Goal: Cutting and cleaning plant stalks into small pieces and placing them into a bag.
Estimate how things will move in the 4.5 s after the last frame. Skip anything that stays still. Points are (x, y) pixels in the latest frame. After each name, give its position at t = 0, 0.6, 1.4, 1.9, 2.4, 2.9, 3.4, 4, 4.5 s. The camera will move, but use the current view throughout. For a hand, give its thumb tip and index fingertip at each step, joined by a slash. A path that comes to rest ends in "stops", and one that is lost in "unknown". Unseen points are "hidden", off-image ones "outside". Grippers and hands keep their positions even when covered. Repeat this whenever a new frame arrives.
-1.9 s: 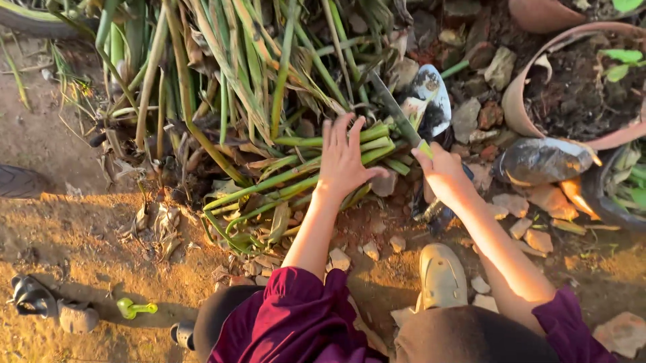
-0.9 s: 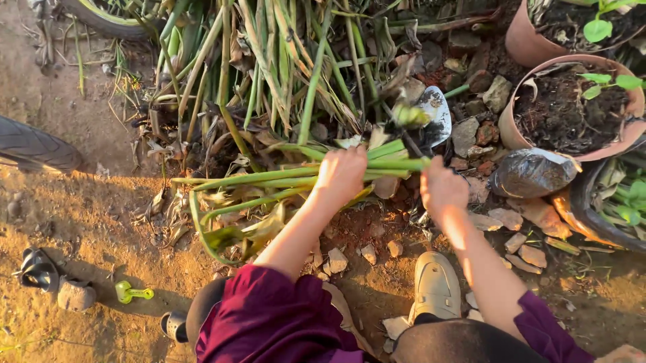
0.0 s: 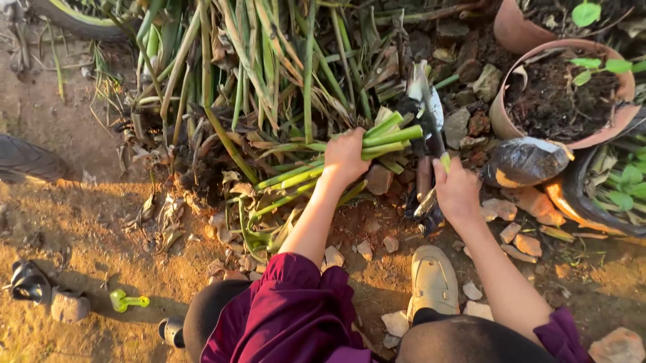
knife with green handle: (431, 123) (429, 121) (406, 138) (393, 133) (387, 149) (387, 149) (385, 148) (371, 123) (377, 141)
bunch of green plant stalks: (328, 164) (334, 170) (325, 170) (323, 180) (327, 177) stops
left hand: (370, 159)/(362, 136) (386, 161)/(357, 141) (372, 153)/(348, 134) (358, 168)/(366, 127) (363, 153)/(359, 129) (365, 153)/(359, 129) (366, 154)/(364, 136) stops
right hand: (431, 163)/(441, 171) (429, 163)/(441, 167) (411, 171)/(426, 172) (408, 168)/(422, 173) (404, 187)/(418, 184) (406, 187)/(421, 189) (406, 184)/(422, 190) (386, 156)/(403, 160) (394, 170)/(412, 167)

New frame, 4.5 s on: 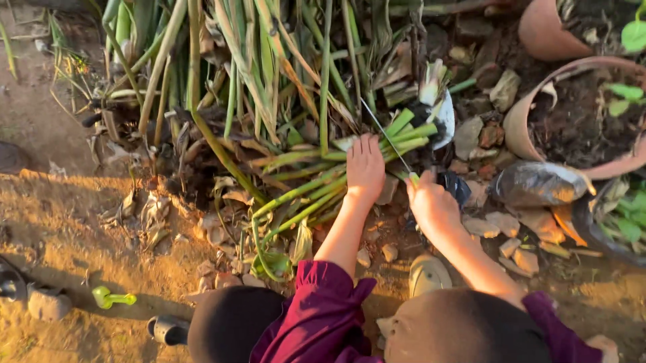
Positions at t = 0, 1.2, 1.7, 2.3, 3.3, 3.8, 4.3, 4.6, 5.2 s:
knife with green handle: (392, 143) (393, 141) (405, 155) (386, 132) (406, 148) (391, 135) (383, 119) (407, 132) (418, 150)
bunch of green plant stalks: (333, 175) (335, 180) (335, 179) (333, 174) (322, 180) (318, 181) (324, 185) (304, 184) (314, 176)
left hand: (375, 158)/(374, 137) (377, 163)/(377, 139) (389, 169)/(383, 141) (383, 163)/(380, 140) (377, 154)/(369, 127) (374, 155)/(369, 139) (367, 171)/(373, 140) (356, 154)/(354, 127) (371, 149)/(382, 114)
right hand: (409, 179)/(428, 176) (408, 174)/(422, 177) (421, 194)/(434, 194) (400, 166)/(412, 166) (421, 190)/(441, 176) (405, 173)/(422, 179) (397, 149)/(408, 147) (418, 169)/(427, 175) (434, 191)/(450, 198)

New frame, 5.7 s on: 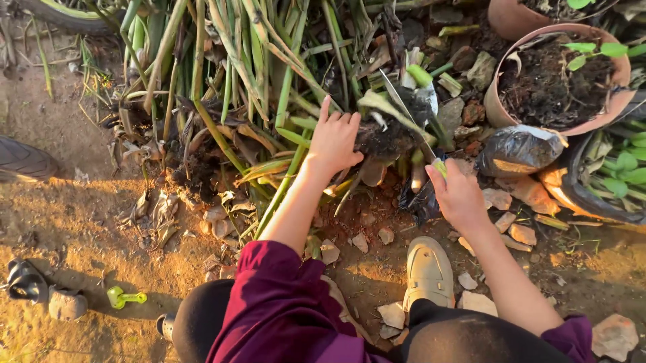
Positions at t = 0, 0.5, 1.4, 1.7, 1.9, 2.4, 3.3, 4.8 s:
knife with green handle: (416, 126) (421, 135) (407, 142) (398, 144) (385, 149) (390, 157) (397, 177) (445, 101)
bunch of green plant stalks: (294, 166) (273, 185) (270, 176) (267, 185) (266, 189) (277, 189) (296, 216) (294, 203)
left hand: (358, 157)/(351, 119) (317, 170)/(296, 118) (343, 175)/(320, 139) (335, 186)/(314, 148) (337, 194)/(313, 158) (338, 185)/(322, 154) (334, 186)/(330, 180) (345, 186)/(331, 169)
right hand: (429, 168)/(444, 177) (431, 176)/(442, 182) (422, 183)/(436, 189) (412, 191)/(422, 192) (405, 193)/(415, 191) (411, 197)/(419, 180) (405, 191)/(414, 185) (426, 162)/(429, 162)

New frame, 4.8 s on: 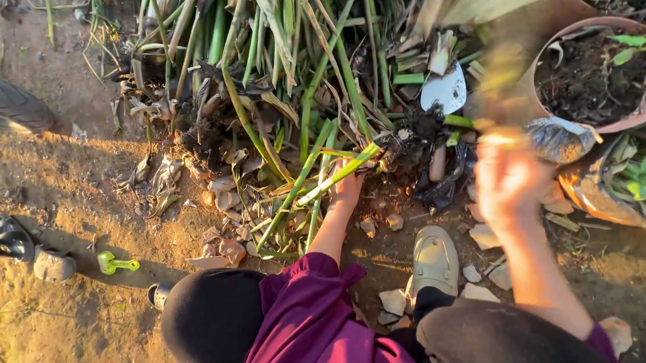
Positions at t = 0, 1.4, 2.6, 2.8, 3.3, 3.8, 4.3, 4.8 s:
knife with green handle: (500, 89) (456, 90) (409, 123) (573, 61) (408, 135) (410, 143) (411, 157) (427, 144)
left hand: (363, 175)/(351, 156) (379, 160)/(360, 138) (366, 160)/(365, 145) (365, 165)/(366, 146) (363, 150)/(362, 139) (357, 167)/(361, 147) (363, 169)/(365, 151) (359, 165)/(365, 142)
right hand: (470, 151)/(470, 152) (451, 151)/(448, 162) (428, 164)/(428, 168) (494, 149)/(479, 174) (423, 160)/(435, 157) (424, 159)/(436, 171) (416, 168)/(425, 174) (441, 163)/(455, 162)

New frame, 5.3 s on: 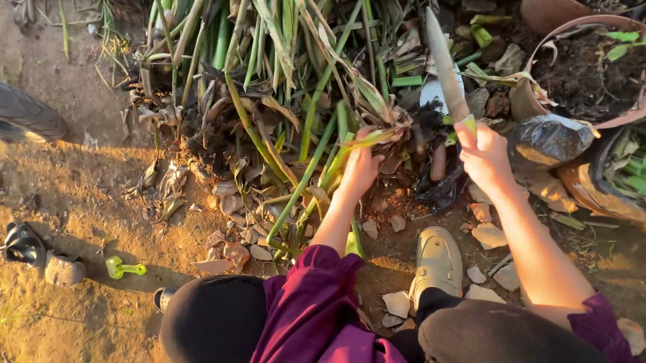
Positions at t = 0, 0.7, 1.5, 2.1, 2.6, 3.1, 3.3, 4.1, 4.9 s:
knife with green handle: (448, 77) (428, 128) (416, 108) (438, 59) (387, 135) (389, 132) (475, 76) (398, 128) (382, 121)
bunch of green plant stalks: (316, 176) (309, 177) (301, 185) (302, 176) (292, 182) (297, 181) (298, 180) (298, 187) (298, 187)
left hand: (380, 157)/(369, 129) (376, 163)/(367, 159) (361, 159)/(362, 150) (356, 169)/(357, 163) (349, 178)/(348, 163) (355, 180)/(348, 174) (357, 179)/(348, 175) (367, 170)/(362, 175) (363, 165)/(363, 182)
right hand: (456, 132)/(460, 139) (435, 158)/(438, 158) (433, 155)/(448, 165) (451, 121)/(448, 133) (406, 165)/(418, 163) (414, 159)/(422, 175) (458, 135)/(457, 154) (414, 162)/(425, 180) (403, 156)/(417, 168)

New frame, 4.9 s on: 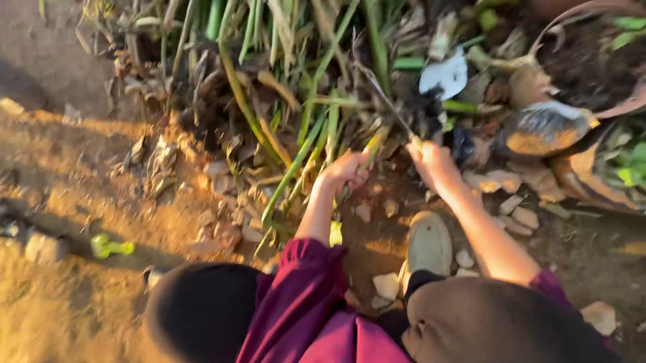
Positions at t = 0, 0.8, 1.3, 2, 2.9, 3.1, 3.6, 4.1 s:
knife with green handle: (392, 109) (414, 123) (406, 97) hidden (404, 145) (401, 137) (386, 137) (398, 146)
single green stalk with ragged root end: (365, 157) (373, 167) (369, 165) (402, 168) (369, 154) (369, 152) (372, 158) (372, 158)
left hand: (369, 154)/(368, 171) (376, 162)/(375, 183) (374, 155)/(376, 174) (398, 173)/(395, 188) (386, 156)/(375, 144) (376, 150)/(373, 142) (384, 160)/(382, 154) (384, 156)/(378, 149)
right hand: (412, 147)/(424, 159) (414, 158)/(425, 161) (421, 147)/(432, 156) (415, 150)/(425, 166) (422, 173)/(444, 152) (419, 172)/(439, 170) (405, 163)/(421, 168) (413, 169)/(427, 172)

